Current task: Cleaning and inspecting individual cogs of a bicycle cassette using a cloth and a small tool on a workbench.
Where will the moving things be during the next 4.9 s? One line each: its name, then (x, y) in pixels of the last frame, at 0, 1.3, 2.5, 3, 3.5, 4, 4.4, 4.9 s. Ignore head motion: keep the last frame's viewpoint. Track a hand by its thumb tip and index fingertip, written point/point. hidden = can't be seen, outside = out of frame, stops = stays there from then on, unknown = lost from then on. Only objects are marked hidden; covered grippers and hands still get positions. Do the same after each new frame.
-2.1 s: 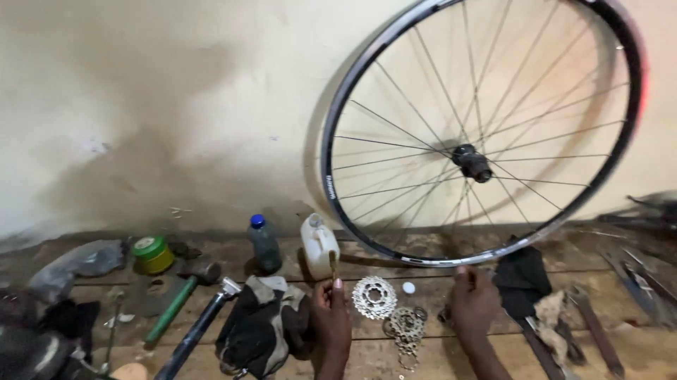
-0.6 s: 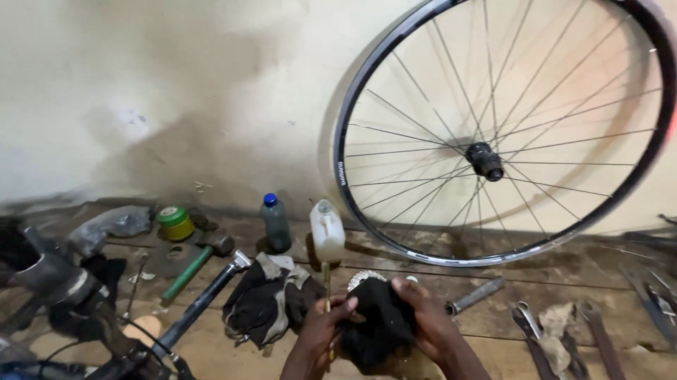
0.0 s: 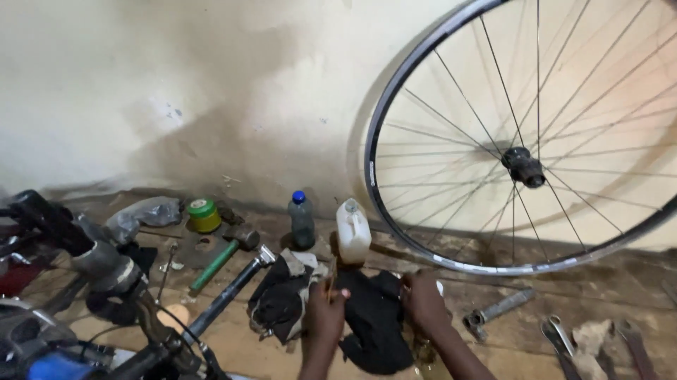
silver cassette cog stack: hidden (413, 277) (374, 302) (362, 294) (363, 299) (371, 301) stops
small yellow-handled brush: (330, 290) (347, 294) (347, 298) (392, 305) (386, 301) (395, 311) (397, 313) (395, 317)
left hand: (345, 292)/(331, 279) (354, 307)/(364, 304) (365, 298)/(362, 295) (357, 284)/(345, 276) (356, 285)/(355, 280) (375, 291)/(359, 275) (382, 317)/(372, 286) (380, 319)/(373, 288)
right hand: (404, 290)/(404, 289) (412, 289)/(412, 276) (361, 329)/(368, 332) (404, 334)/(397, 339) (396, 325)/(397, 328) (402, 338)/(401, 339) (407, 347)/(403, 316) (392, 371)/(399, 321)

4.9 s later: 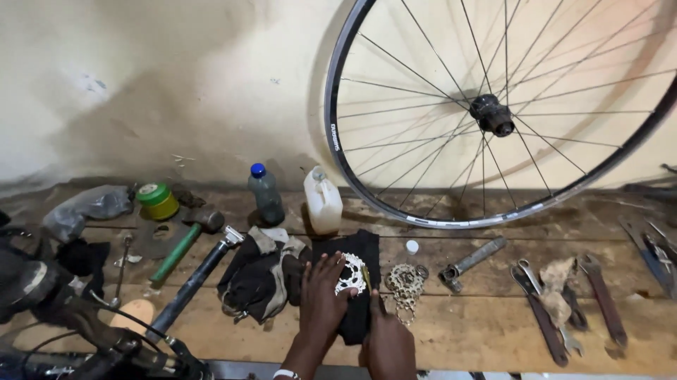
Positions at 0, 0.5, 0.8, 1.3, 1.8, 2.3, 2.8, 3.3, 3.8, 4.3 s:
small yellow-handled brush: (369, 284) (366, 285) (363, 282) (355, 302) (355, 285) (353, 295) (356, 305) (358, 298) (362, 298) (364, 289)
left hand: (355, 288)/(345, 258) (348, 293)/(342, 262) (345, 296)/(342, 263) (342, 299)/(339, 263) (343, 302)/(331, 260) (340, 300)/(332, 260) (342, 300)/(340, 258) (346, 297)/(340, 266) stops
right hand: (371, 337)/(373, 287) (364, 330)/(371, 288) (363, 323)/(367, 289) (359, 348)/(360, 309) (355, 324)/(356, 291) (350, 340)/(359, 300) (353, 344)/(360, 312) (351, 336)/(360, 305) (355, 341)/(367, 307) (361, 335)/(369, 295)

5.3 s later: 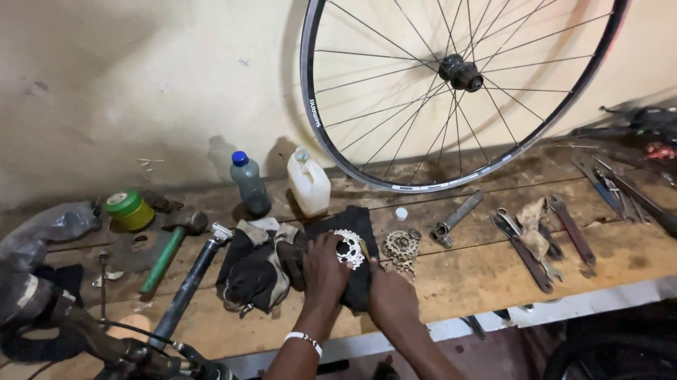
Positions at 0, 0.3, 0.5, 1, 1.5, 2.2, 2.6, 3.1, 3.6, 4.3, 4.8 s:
left hand: (348, 265)/(342, 238) (348, 265)/(341, 238) (347, 265)/(341, 237) (349, 264)/(340, 237) (347, 275)/(344, 253) (337, 254)/(338, 239) (346, 262)/(343, 241) (346, 263)/(344, 242) (347, 263)/(343, 242) (338, 261)/(345, 243) (336, 260)/(344, 242)
right hand: (378, 287)/(373, 258) (377, 282)/(373, 269) (371, 269)/(365, 254) (374, 289)/(368, 255) (377, 272)/(371, 253) (381, 276)/(380, 256) (373, 286)/(375, 258) (366, 288)/(370, 252) (360, 287)/(371, 247) (360, 306)/(370, 262) (366, 293)/(370, 254)

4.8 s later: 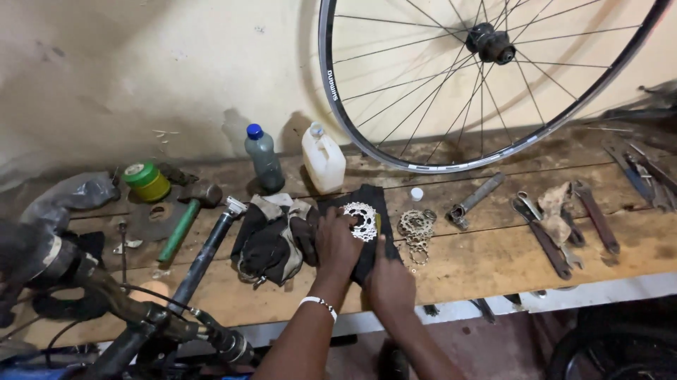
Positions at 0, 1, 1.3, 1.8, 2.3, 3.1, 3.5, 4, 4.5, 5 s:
small yellow-handled brush: (379, 227) (378, 224) (376, 235) (377, 215) (384, 219) (362, 210) (363, 211) (361, 224) (381, 215) (390, 220)
left hand: (348, 238)/(356, 221) (347, 236)/(354, 221) (345, 239)/(353, 221) (361, 242)/(353, 227) (361, 228)/(345, 210) (352, 223)/(344, 209) (352, 222)/(344, 211) (352, 221)/(344, 211) (353, 221)/(348, 208) (356, 218)/(349, 197)
right hand: (377, 272)/(383, 234) (381, 263)/(382, 232) (379, 277)/(380, 243) (381, 256)/(385, 226) (383, 255)/(390, 236) (379, 247)/(369, 220) (374, 240)/(370, 218) (374, 265)/(368, 231) (391, 243)/(386, 220) (395, 242)/(394, 231)

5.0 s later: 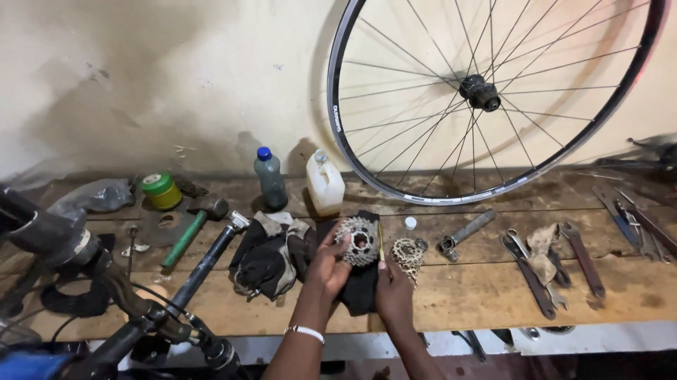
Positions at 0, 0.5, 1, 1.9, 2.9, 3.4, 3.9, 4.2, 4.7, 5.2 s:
silver cassette cog stack: (357, 241) (355, 240) (345, 231) (349, 252) (357, 255) (354, 253) (351, 256) (354, 254) (352, 260) (343, 249)
small yellow-handled brush: (381, 243) (378, 249) (376, 242) (372, 254) (371, 247) (365, 246) (371, 248) (374, 254) (368, 248) (364, 245)
left hand: (349, 239)/(345, 219) (354, 235)/(347, 232) (344, 225)/(344, 218) (355, 244)/(353, 236) (370, 241)/(345, 239) (368, 248)/(351, 237) (363, 253)/(345, 236) (362, 249)/(349, 237) (360, 252)/(353, 235) (348, 245)/(349, 238)
right hand: (383, 264)/(384, 254) (380, 266)/(369, 262) (381, 266)/(382, 248) (381, 300)/(377, 264) (384, 278)/(372, 254) (375, 271)/(366, 252) (381, 284)/(373, 257) (383, 296)/(377, 266) (382, 286)/(371, 258) (373, 275)/(366, 253)

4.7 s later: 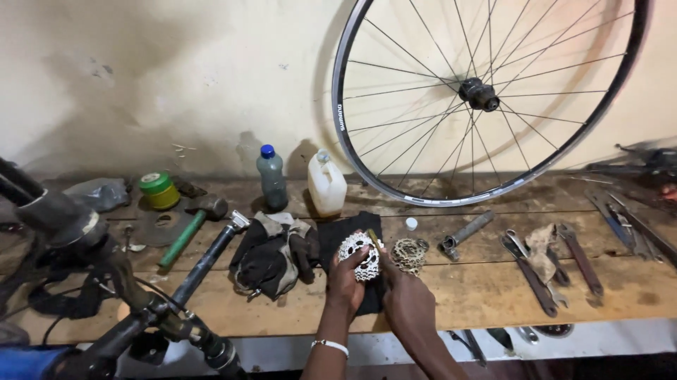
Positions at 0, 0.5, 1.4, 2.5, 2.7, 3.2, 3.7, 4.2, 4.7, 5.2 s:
silver cassette cog stack: (359, 256) (349, 245) (348, 245) (357, 254) stops
small yellow-handled brush: (376, 243) (372, 240) (375, 247) (375, 244) (380, 247) (380, 244) (382, 256) (383, 248) (379, 241) (376, 237)
left hand: (367, 248)/(359, 232) (355, 241)/(355, 235) (346, 238)/(345, 230) (351, 238)/(367, 232) (351, 238)/(357, 229) (357, 238)/(357, 228) (351, 234)/(351, 225) (352, 234)/(350, 227) (355, 236)/(353, 224) (360, 237)/(357, 225)
right hand: (391, 281)/(379, 253) (381, 270)/(374, 249) (383, 279)/(381, 254) (387, 284)/(378, 252) (386, 291)/(381, 257) (386, 285)/(382, 246) (391, 305)/(387, 265) (390, 287)/(387, 251) (390, 278)/(383, 249) (396, 275)/(382, 242)

